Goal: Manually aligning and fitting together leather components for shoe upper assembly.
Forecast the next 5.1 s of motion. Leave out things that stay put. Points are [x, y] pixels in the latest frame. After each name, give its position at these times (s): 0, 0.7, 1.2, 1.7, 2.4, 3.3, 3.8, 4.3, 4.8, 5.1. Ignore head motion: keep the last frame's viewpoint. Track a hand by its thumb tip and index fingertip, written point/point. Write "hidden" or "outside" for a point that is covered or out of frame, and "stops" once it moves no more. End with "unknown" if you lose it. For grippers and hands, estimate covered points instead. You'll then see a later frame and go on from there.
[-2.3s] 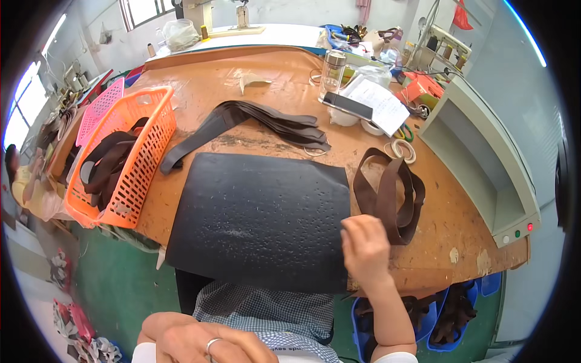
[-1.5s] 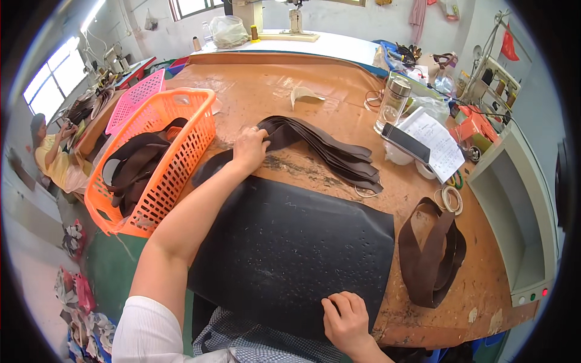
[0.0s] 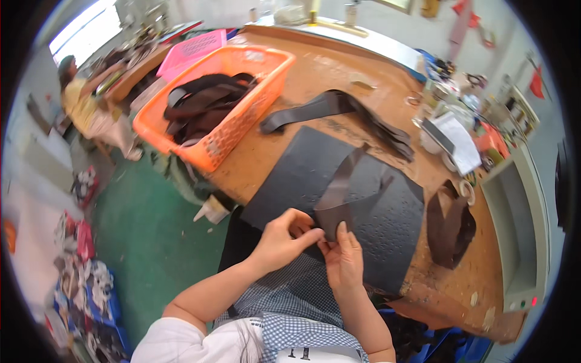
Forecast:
grey leather lining strip with brown heel patch: [336, 207] [315, 205] [332, 215] [357, 212] [409, 286] [326, 201] [321, 200] [314, 204] stops
brown leather shoe upper loop: hidden hidden hidden [184, 94] [306, 70] [335, 265] [340, 263] stops
left hand: [318, 232]/[309, 225] [310, 221]/[301, 230] [302, 211]/[302, 223] [163, 97]/[181, 84] [317, 50]/[320, 54] [317, 269]/[326, 258] [327, 260]/[334, 236] [325, 258]/[333, 245] stops
right hand: [343, 226]/[332, 224] [317, 233]/[319, 222] [326, 240]/[328, 231] [339, 237]/[340, 229] [421, 309]/[419, 273] [340, 257]/[329, 249] [345, 262]/[334, 246] stops

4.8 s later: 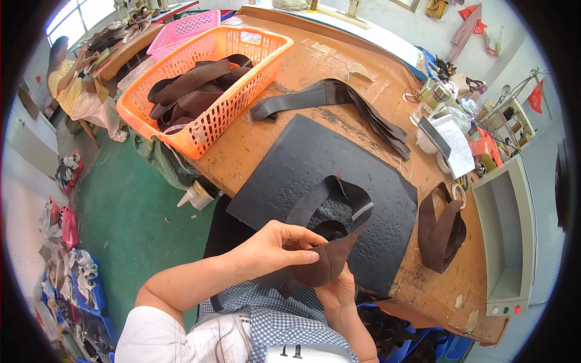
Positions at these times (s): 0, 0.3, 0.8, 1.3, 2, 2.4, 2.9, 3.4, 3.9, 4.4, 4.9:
grey leather lining strip with brown heel patch: [307, 205] [306, 204] [299, 204] [304, 209] [300, 206] [302, 200] [296, 205] [309, 217] [310, 220] stops
brown leather shoe upper loop: [329, 261] [329, 262] [330, 258] [335, 262] [331, 255] [334, 249] [326, 249] [330, 249] stops
left hand: [315, 258]/[324, 244] [317, 258]/[325, 247] [311, 257]/[316, 249] [307, 269]/[308, 258] [303, 264]/[303, 258] [301, 256]/[302, 246] [299, 256]/[303, 244] [301, 255]/[301, 244] [298, 261]/[298, 250] [307, 261]/[305, 252] [306, 262]/[304, 254]
right hand: [333, 261]/[327, 245] [333, 262]/[326, 247] [324, 264]/[325, 246] [337, 270]/[350, 240] [337, 255]/[343, 244] [313, 257]/[319, 242] [339, 245]/[340, 233] [321, 251]/[328, 242] [344, 243]/[349, 235] [337, 245]/[344, 233] [338, 244]/[344, 236]

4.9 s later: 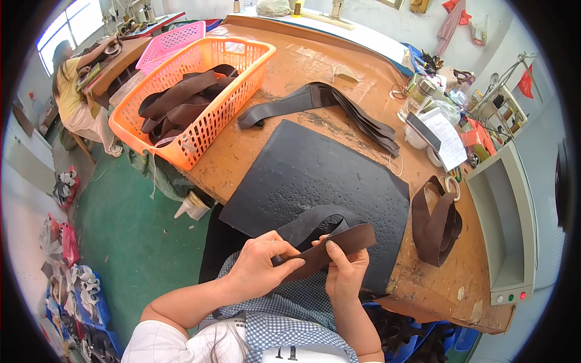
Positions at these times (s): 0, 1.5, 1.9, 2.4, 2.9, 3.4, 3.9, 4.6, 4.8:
grey leather lining strip with brown heel patch: [304, 222] [307, 226] [308, 229] [275, 177] [334, 229] [328, 227] [294, 174] [338, 199] [351, 194]
brown leather shoe upper loop: [322, 252] [329, 248] [324, 251] [339, 217] [332, 237] [333, 234] [346, 199] [328, 243] [330, 218]
left hand: [299, 264]/[296, 256] [301, 258]/[297, 254] [301, 262]/[297, 261] [307, 198]/[303, 189] [321, 255]/[318, 249] [321, 258]/[318, 252] [295, 242]/[302, 232] [309, 258]/[311, 251] [311, 261]/[313, 256]
right hand: [329, 244]/[335, 236] [318, 253]/[325, 243] [328, 244]/[338, 234] [324, 248]/[333, 235] [342, 233]/[353, 229] [340, 218]/[358, 212] [368, 169]/[372, 163] [325, 256]/[334, 248] [332, 233]/[342, 229]

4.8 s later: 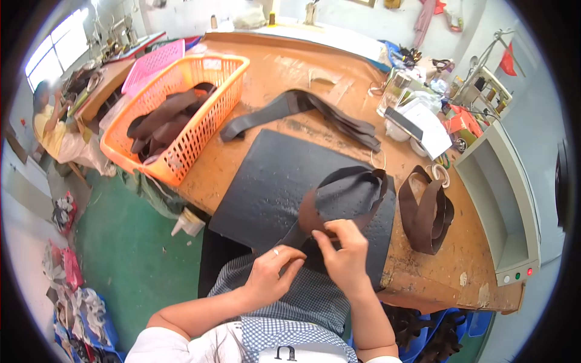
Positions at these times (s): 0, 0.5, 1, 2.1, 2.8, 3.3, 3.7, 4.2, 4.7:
grey leather lining strip with brown heel patch: [331, 192] [327, 198] [316, 211] [282, 215] [276, 220] [279, 220] [288, 227] stops
brown leather shoe upper loop: [313, 218] [308, 211] [291, 222] [271, 233] [262, 227] [265, 229] [272, 232] stops
left hand: [300, 262]/[300, 257] [285, 192]/[294, 185] [278, 226]/[287, 219] [262, 254]/[271, 236] [274, 250]/[275, 237] [277, 242]/[277, 231] [284, 247]/[283, 234] [282, 252]/[284, 242] [279, 243]/[280, 232]
right hand: [317, 233]/[326, 227] [313, 243]/[311, 240] [301, 252]/[302, 246] [284, 262]/[298, 240] [280, 267]/[288, 258] [282, 266]/[293, 262] [290, 260]/[300, 259] [294, 259]/[299, 257] [296, 264]/[299, 262]

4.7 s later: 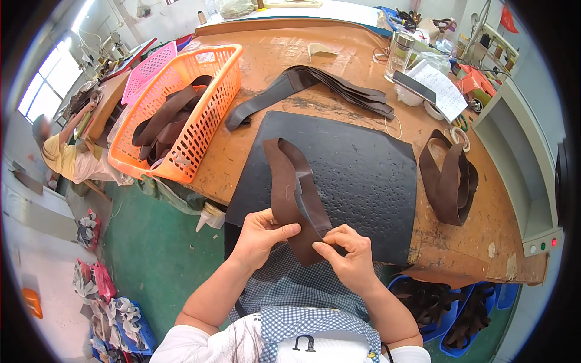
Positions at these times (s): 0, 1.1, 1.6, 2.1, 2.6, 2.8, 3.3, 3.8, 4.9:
grey leather lining strip with brown heel patch: [305, 207] [286, 190] [292, 194] [289, 192] [295, 200] [285, 196] [279, 193] [296, 188] [286, 198]
brown leather shoe upper loop: [290, 214] [286, 213] [288, 212] [288, 215] [292, 219] [294, 225] [294, 224] [297, 223] [290, 228]
left hand: [297, 227]/[297, 216] [287, 222]/[287, 215] [285, 220]/[285, 219] [290, 226]/[288, 220] [287, 225]/[284, 215] [284, 216]/[283, 207] [281, 221]/[279, 207] [276, 215]/[289, 211] [280, 228]/[288, 217]
right hand: [317, 247]/[321, 245] [308, 247]/[306, 232] [306, 240]/[307, 222] [304, 238]/[306, 225] [305, 237]/[311, 235] [305, 240]/[312, 238] [306, 240]/[311, 239] [308, 238]/[312, 228] [304, 243]/[310, 213]

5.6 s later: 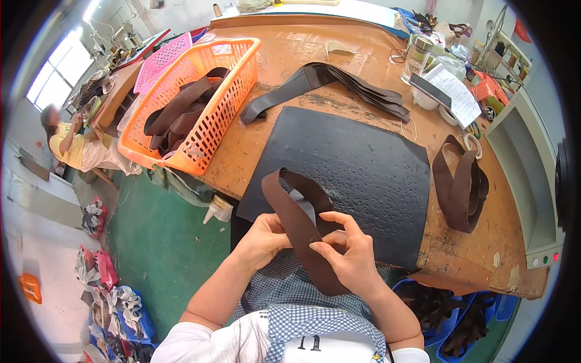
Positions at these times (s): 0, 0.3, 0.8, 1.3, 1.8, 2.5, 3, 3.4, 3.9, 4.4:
grey leather lining strip with brown heel patch: [305, 209] [304, 214] [310, 209] [303, 200] [299, 199] [297, 197] [322, 175] [342, 239] [289, 131] [303, 198]
brown leather shoe upper loop: [300, 231] [295, 235] [302, 221] [302, 220] [300, 222] [308, 232] [326, 232] [316, 220] [294, 194] [299, 239]
left hand: [300, 239]/[304, 224] [310, 249]/[313, 231] [298, 226]/[306, 216] [301, 229]/[301, 213] [305, 229]/[304, 219] [301, 220]/[298, 209] [315, 185]/[314, 182] [304, 167]/[304, 166] [279, 145]/[286, 145] [292, 212]/[295, 198]
right hand: [316, 246]/[323, 217] [314, 250]/[320, 222] [320, 243]/[320, 233] [316, 245]/[322, 228] [315, 240]/[318, 236] [316, 240]/[320, 243] [326, 189]/[326, 198] [314, 171]/[317, 179] [288, 144]/[296, 146] [304, 228]/[306, 233]

